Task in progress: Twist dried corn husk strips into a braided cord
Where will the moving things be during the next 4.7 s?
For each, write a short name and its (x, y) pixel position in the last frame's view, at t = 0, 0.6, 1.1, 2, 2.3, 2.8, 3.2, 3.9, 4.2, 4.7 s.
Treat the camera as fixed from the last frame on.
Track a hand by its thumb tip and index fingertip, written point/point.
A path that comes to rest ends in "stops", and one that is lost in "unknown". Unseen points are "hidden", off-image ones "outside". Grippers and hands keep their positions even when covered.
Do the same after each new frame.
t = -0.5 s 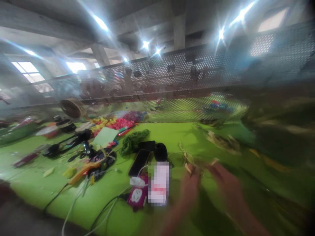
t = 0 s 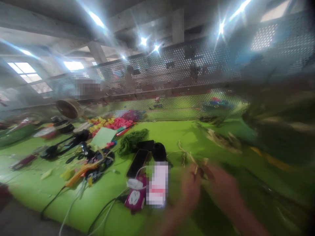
left hand: (201, 168)/(203, 173) (201, 169)/(201, 179) (208, 175)/(211, 179) (197, 169)/(197, 172) (189, 164)/(200, 169) (200, 170)/(202, 175) (207, 175)/(208, 174) (199, 170)/(203, 177) (202, 172)/(206, 179) (207, 177)/(210, 179)
right hand: (206, 171)/(202, 171) (210, 166)/(208, 173) (205, 168)/(205, 170) (205, 170)/(205, 178) (205, 172)/(201, 166) (205, 168)/(204, 172) (206, 170)/(204, 172) (206, 168)/(206, 177) (209, 166)/(212, 177) (205, 170)/(204, 173)

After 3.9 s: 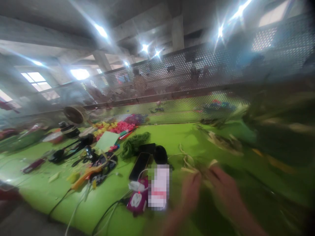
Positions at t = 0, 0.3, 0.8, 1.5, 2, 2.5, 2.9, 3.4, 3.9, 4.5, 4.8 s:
left hand: (200, 172)/(204, 179) (202, 174)/(206, 181) (207, 179)/(211, 181) (197, 169)/(201, 171) (202, 174)/(204, 180) (203, 177)/(203, 174) (205, 180)/(207, 178) (198, 170)/(200, 177) unknown
right hand: (206, 170)/(207, 179) (208, 168)/(212, 179) (205, 172)/(204, 176) (205, 170)/(203, 171) (205, 169)/(205, 173) (203, 175)/(200, 172) (207, 170)/(206, 173) (205, 173)/(203, 177) (203, 176)/(204, 181) (206, 173)/(205, 179) (207, 171)/(210, 183)

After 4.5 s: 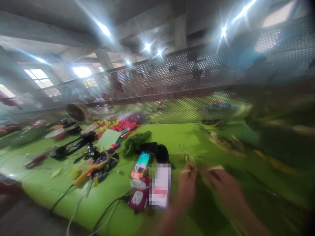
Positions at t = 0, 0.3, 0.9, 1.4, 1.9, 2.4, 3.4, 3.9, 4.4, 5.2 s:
left hand: (197, 167)/(200, 171) (196, 166)/(197, 168) (203, 176)/(204, 174) (201, 175)/(203, 175) (199, 171)/(200, 173) (199, 173)/(201, 172) (199, 170)/(199, 174) (195, 173)/(197, 175) (200, 182)/(205, 183) (210, 181)/(208, 180)
right hand: (207, 172)/(206, 178) (208, 171)/(212, 183) (206, 173)/(204, 176) (208, 171)/(205, 171) (208, 173)/(203, 171) (208, 173)/(204, 173) (205, 174)/(204, 175) (207, 179)/(200, 177) (210, 174)/(205, 173) (207, 172)/(204, 172)

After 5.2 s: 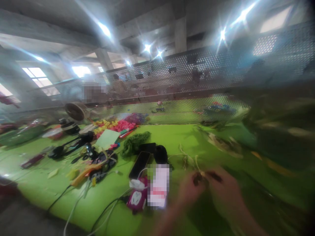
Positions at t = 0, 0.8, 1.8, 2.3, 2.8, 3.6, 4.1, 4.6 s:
left hand: (208, 182)/(206, 181) (198, 177)/(200, 179) (199, 187)/(200, 182) (206, 180)/(200, 171) (199, 176)/(197, 169) (198, 175)/(194, 168) (203, 178)/(198, 170) (204, 179)/(200, 171)
right hand: (206, 173)/(202, 172) (206, 173)/(203, 173) (201, 176)/(202, 182) (205, 172)/(205, 177) (203, 172)/(203, 176) (207, 172)/(203, 173) (204, 174)/(204, 177) (205, 175)/(204, 178)

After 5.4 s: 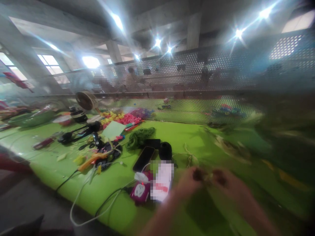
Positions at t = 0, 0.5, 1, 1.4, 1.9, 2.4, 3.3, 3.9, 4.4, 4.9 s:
pale corn husk strips: (208, 177) (206, 179) (214, 185) (216, 183) (204, 172) (203, 173) (207, 172) (210, 175) (209, 172) (204, 170)
left hand: (210, 185)/(206, 175) (205, 184)/(204, 175) (208, 194)/(212, 187) (220, 196)/(221, 187) (206, 171)/(208, 170) (201, 169)/(199, 164) (208, 175)/(210, 177) (210, 177)/(213, 175) (210, 175)/(212, 172) unknown
right hand: (212, 181)/(210, 174) (210, 179)/(207, 174) (216, 175)/(214, 176) (215, 175)/(211, 175) (211, 174)/(208, 175) (215, 171)/(210, 173) (210, 173)/(209, 178) (215, 172)/(213, 176) (212, 173)/(208, 174) (206, 175)/(204, 177)

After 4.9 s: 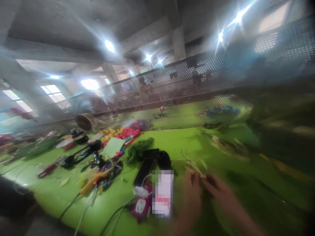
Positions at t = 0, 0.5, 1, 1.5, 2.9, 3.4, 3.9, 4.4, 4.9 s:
pale corn husk strips: (201, 174) (199, 174) (202, 173) (203, 172) (206, 177) (213, 182) (206, 177) stops
right hand: (204, 180)/(202, 182) (204, 180)/(204, 185) (209, 176)/(205, 177) (209, 176)/(204, 175) (210, 174)/(211, 178) (215, 174)/(218, 181) (209, 179)/(210, 188) (210, 175)/(207, 176) (209, 176)/(205, 176)

